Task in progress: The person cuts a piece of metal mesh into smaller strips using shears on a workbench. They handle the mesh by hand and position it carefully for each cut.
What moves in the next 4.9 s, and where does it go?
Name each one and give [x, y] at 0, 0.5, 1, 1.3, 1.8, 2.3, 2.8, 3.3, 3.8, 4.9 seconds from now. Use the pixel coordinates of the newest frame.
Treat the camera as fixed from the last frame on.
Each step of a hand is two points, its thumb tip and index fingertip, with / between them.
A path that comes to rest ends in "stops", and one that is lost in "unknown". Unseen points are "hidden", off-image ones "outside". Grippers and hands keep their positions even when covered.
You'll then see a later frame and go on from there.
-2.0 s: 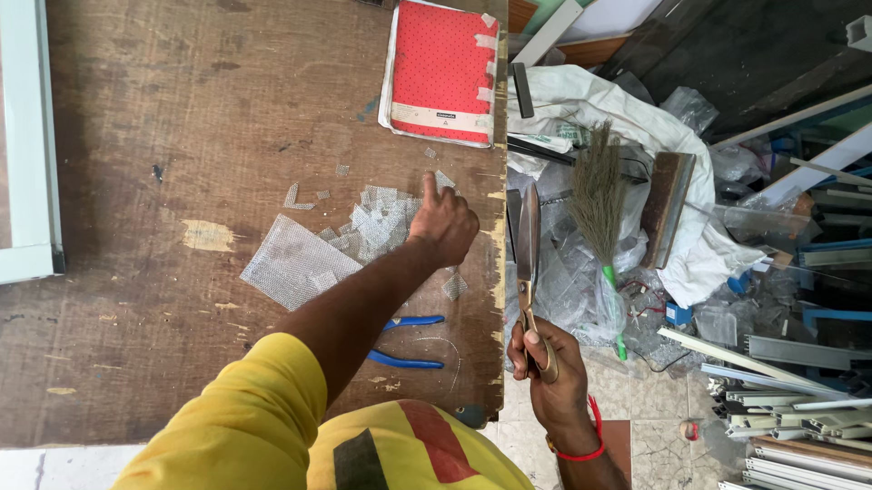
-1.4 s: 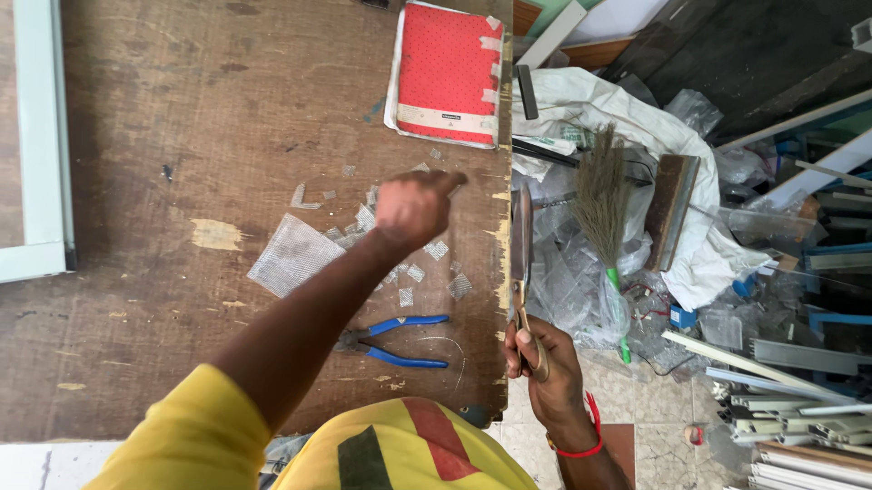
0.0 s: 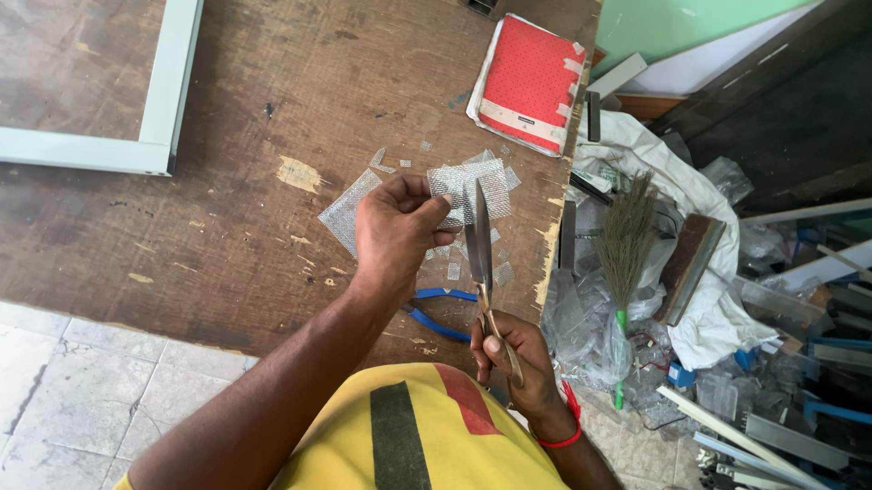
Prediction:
small wire mesh piece: [467, 193] [470, 198] [470, 200] [470, 201] [468, 201] [462, 204] [436, 203] [437, 197] [464, 217] [462, 222]
left hand: [443, 200]/[440, 195] [450, 203]/[446, 199] [452, 207]/[448, 201] [455, 208]/[450, 204] [453, 211]/[448, 204] [452, 214]/[448, 213] [437, 202]/[439, 192] [440, 203]/[439, 201] [452, 217]/[456, 213] [458, 221]/[460, 217]
right hand: [492, 340]/[474, 348] [500, 339]/[476, 343] [502, 335]/[480, 343] [503, 334]/[480, 342] [493, 330]/[482, 347] [488, 333]/[488, 352] [510, 337]/[489, 346] [502, 340]/[476, 345] [497, 342]/[475, 342] [487, 330]/[480, 350]

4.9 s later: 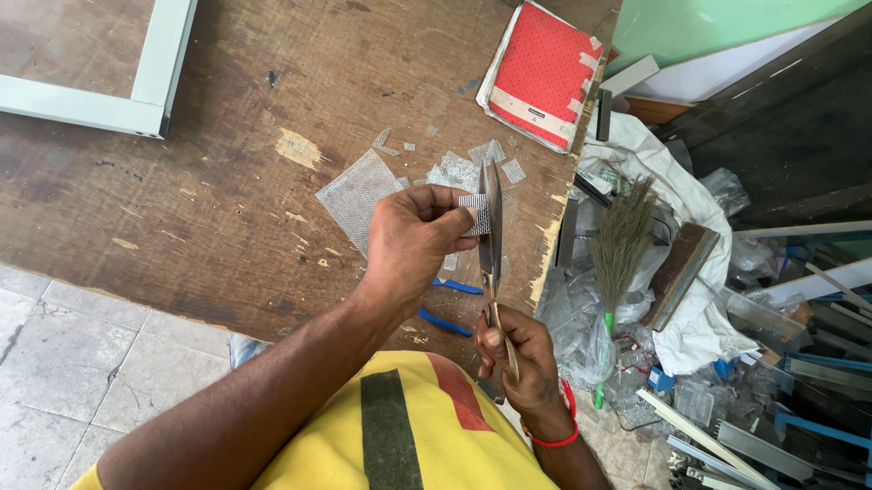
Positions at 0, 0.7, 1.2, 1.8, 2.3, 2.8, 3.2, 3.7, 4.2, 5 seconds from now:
large metal shears: [489, 282] [492, 272] [499, 276] [530, 275] [535, 275] [523, 287] [489, 286] [489, 278] stops
small wire mesh piece: [474, 214] [478, 232] [467, 228] hidden hidden hidden hidden hidden hidden hidden
narrow wire mesh strip: hidden hidden hidden hidden hidden [448, 169] [464, 170] [489, 201] [489, 208] [475, 204]
left hand: [470, 213]/[472, 208] [474, 232]/[477, 227] [464, 228]/[465, 215] [441, 223]/[440, 204] [446, 221]/[468, 197] [458, 169]/[448, 168] [459, 179]/[448, 177] [477, 209]/[465, 204] [481, 216]/[470, 209] [481, 217]/[471, 211]
right hand: [492, 328]/[481, 347] [507, 326]/[482, 335] [499, 321]/[489, 339] [524, 310]/[511, 331] [530, 309]/[515, 333] [533, 335]/[505, 342] [500, 334]/[471, 336] [500, 326]/[473, 331] [501, 319]/[477, 330] [483, 315]/[477, 337]

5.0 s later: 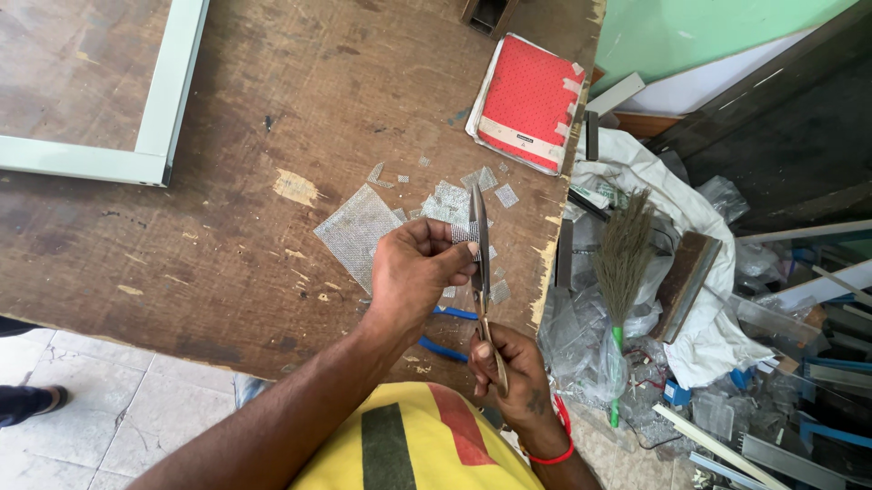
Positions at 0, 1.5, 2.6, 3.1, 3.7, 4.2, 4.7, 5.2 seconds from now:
narrow wire mesh strip: [465, 234] [440, 223] [454, 233] [454, 236] [454, 239] [457, 233] [461, 236] [467, 244]
left hand: [471, 246]/[462, 241] [450, 229]/[447, 222] [452, 240]/[448, 228] [454, 242]/[451, 232] [452, 241]/[442, 228] [449, 237]/[450, 226] [455, 243]/[453, 230] [461, 251]/[458, 239]
right hand: [480, 340]/[476, 362] [502, 345]/[481, 359] [487, 355]/[474, 371] [484, 354]/[475, 373] [479, 352]/[476, 373] [495, 356]/[474, 367] [484, 356]/[467, 367] [483, 346]/[468, 361]

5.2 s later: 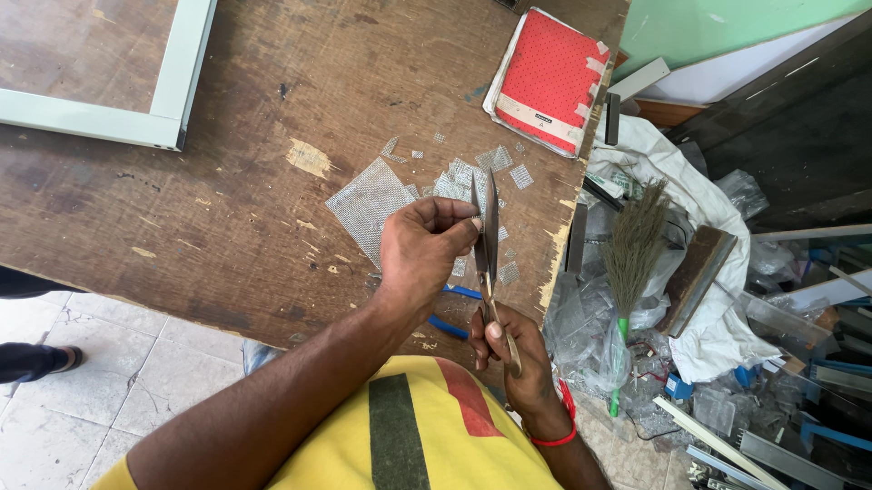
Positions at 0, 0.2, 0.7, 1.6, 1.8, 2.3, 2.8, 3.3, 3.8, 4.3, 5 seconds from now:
large metal shears: [486, 282] [486, 281] [487, 278] [510, 277] [510, 275] [517, 277] [432, 294] [473, 278] [521, 296] [527, 234] [490, 204]
large wire mesh sheet: [371, 207] [371, 207] [371, 207] [396, 219] [392, 218] [403, 187] [361, 134] [340, 153] [329, 174] [447, 314] [297, 238]
pile of small mesh cuttings: [463, 188] [463, 188] [463, 188] [463, 188] [463, 188] [463, 188] [463, 188] [496, 181] [494, 177] [504, 176] [498, 170]
left hand: [474, 226]/[472, 213] [474, 224]/[472, 212] [475, 226]/[474, 215] [381, 238]/[370, 170] [373, 194]/[365, 147] [410, 175]/[381, 159] [344, 111]/[329, 112] [292, 131]/[287, 148] [280, 147]/[282, 159] [418, 280]/[431, 284] [255, 251]/[269, 241]
right hand: [492, 323]/[475, 338] [494, 322]/[476, 337] [489, 320]/[480, 343] [502, 309]/[499, 334] [503, 308]/[499, 331] [511, 308]/[501, 328] [448, 318]/[457, 331] [498, 298]/[496, 307] [546, 315]/[548, 324] [517, 278]/[516, 274] [478, 220]/[479, 213]

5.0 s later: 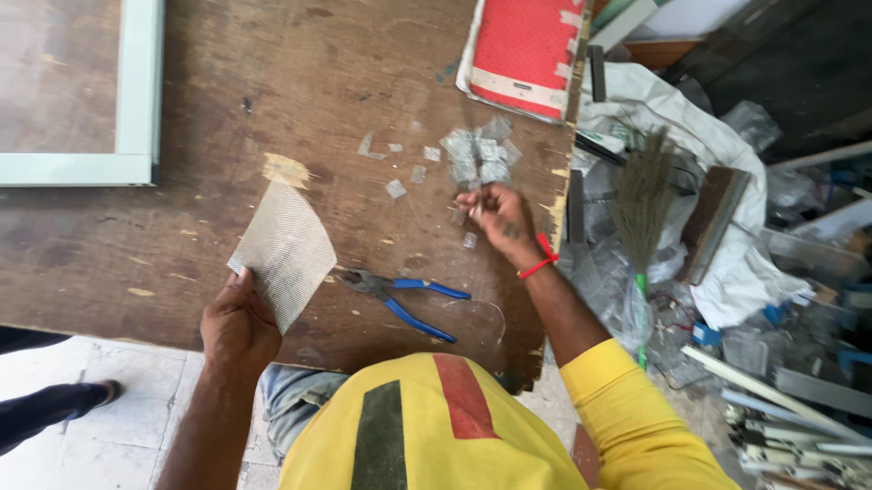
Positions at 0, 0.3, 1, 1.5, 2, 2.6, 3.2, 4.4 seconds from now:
large metal shears: [478, 188] [434, 200] [408, 209] [422, 143] [436, 100] [500, 303] [474, 277] [477, 275]
large wire mesh sheet: [283, 253] [236, 251] [359, 280] [370, 295] [383, 286] [381, 159] [442, 168] [447, 174]
left hand: [242, 273]/[254, 261] [193, 282]/[206, 268] [327, 275]/[349, 265] [331, 289]/[352, 276] [327, 282]/[338, 271] [356, 179]/[352, 165] [393, 173]/[397, 153] [398, 182]/[402, 162]
right hand: [468, 207]/[468, 199] [453, 245]/[448, 240] [415, 249]/[412, 244] [420, 188]/[418, 182] [409, 136]/[413, 133] [509, 345]/[487, 344] [493, 330]/[465, 324] [492, 328]/[473, 334]

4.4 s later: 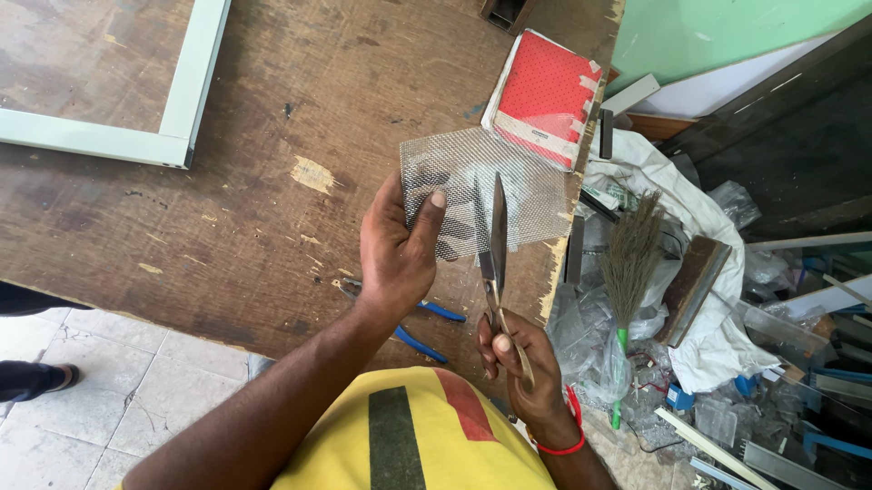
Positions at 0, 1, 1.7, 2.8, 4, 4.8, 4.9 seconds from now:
large wire mesh sheet: [482, 192] [469, 198] [486, 229] [477, 233] [452, 253] [431, 243] [436, 253]
left hand: [440, 193]/[444, 177] [430, 188]/[431, 184] [453, 208]/[451, 207] [448, 208]/[448, 215] [452, 217]/[451, 228] [428, 209]/[418, 199] [443, 220]/[428, 210]
right hand: [503, 336]/[480, 344] [483, 338]/[478, 354] [494, 332]/[480, 345] [484, 332]/[477, 349] [487, 326]/[478, 347] [512, 325]/[492, 337] [505, 325]/[490, 338]

